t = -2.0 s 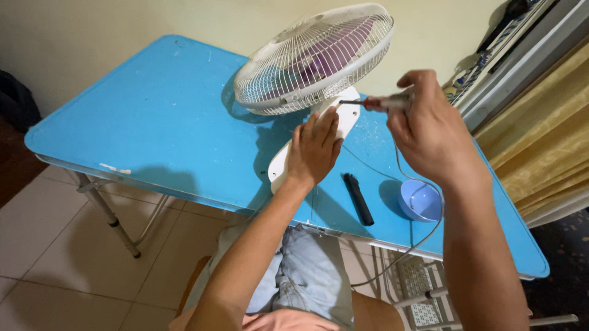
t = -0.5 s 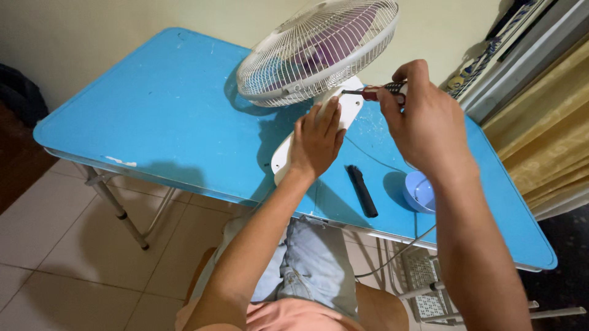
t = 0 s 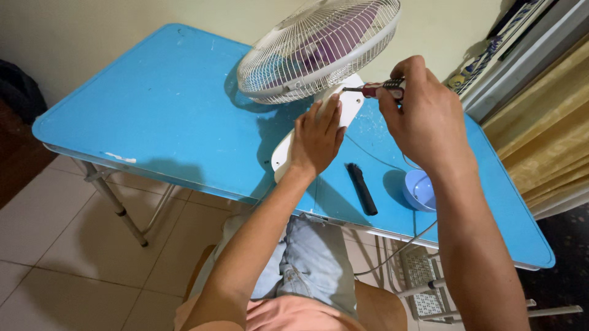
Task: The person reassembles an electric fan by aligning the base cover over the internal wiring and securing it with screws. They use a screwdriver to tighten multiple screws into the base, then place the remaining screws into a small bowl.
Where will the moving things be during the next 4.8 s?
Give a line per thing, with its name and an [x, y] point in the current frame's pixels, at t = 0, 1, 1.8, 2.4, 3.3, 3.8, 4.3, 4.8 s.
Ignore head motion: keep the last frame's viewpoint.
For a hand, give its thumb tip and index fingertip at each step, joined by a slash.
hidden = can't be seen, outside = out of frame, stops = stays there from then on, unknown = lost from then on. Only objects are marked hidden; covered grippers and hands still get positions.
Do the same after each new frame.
screwdriver with stars-and-stripes handle: [377, 90] [377, 98] [377, 94] [379, 92] [396, 104] [391, 163] [388, 195] [379, 193]
left hand: [344, 130]/[337, 103] [343, 127]/[337, 102] [342, 127]/[337, 102] [343, 127]/[337, 102] [344, 129]/[339, 105] [342, 132]/[340, 105] [345, 134]/[342, 107] [340, 147]/[343, 124]
right hand: [381, 89]/[402, 77] [386, 118]/[388, 92] [382, 111]/[396, 83] [383, 95]/[411, 78] [406, 112]/[430, 101] [413, 179]/[419, 170] [395, 211]/[406, 208] [381, 211]/[393, 203]

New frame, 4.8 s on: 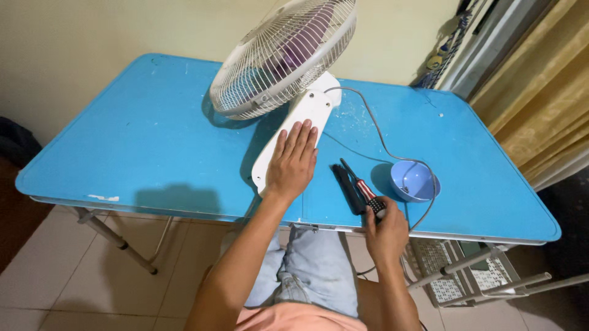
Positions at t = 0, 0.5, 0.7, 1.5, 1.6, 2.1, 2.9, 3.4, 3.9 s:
screwdriver with stars-and-stripes handle: [364, 190] [366, 188] [367, 191] [378, 186] stops
left hand: [316, 152]/[313, 128] [316, 164]/[317, 141] [323, 168]/[326, 152] [400, 177]/[403, 170] [404, 173]/[408, 167] [399, 181]/[398, 182] [385, 185]/[387, 182] [385, 186]/[393, 181] [386, 182]/[396, 178]
right hand: [369, 207]/[380, 198] [375, 206]/[384, 195] [380, 207]/[389, 197] [414, 189]/[416, 180] [414, 190]/[414, 182] [408, 200]/[408, 193] [407, 202]/[406, 194] [408, 212]/[403, 201] [407, 211]/[402, 200]

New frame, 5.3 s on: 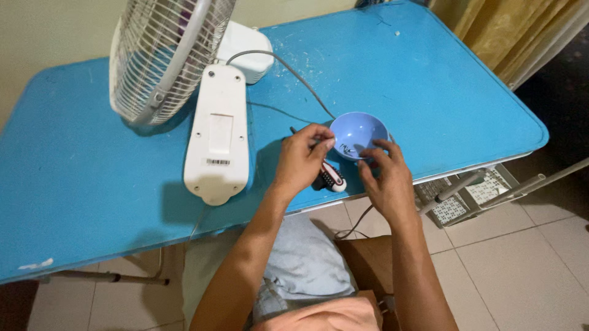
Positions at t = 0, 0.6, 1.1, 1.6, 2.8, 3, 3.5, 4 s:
small metal screw: [331, 140] [247, 137] [240, 81] [243, 80] hidden hidden hidden hidden
left hand: [330, 143]/[330, 136] [247, 141]/[244, 132] [240, 86]/[238, 79] [243, 82]/[240, 80] [240, 84]/[239, 82] stops
right hand: [362, 163]/[364, 153] [334, 190]/[332, 181] [335, 189]/[336, 172] [334, 189]/[335, 174] [332, 190]/[333, 174] [332, 189]/[333, 174] [329, 189]/[333, 169] [333, 188]/[342, 166]

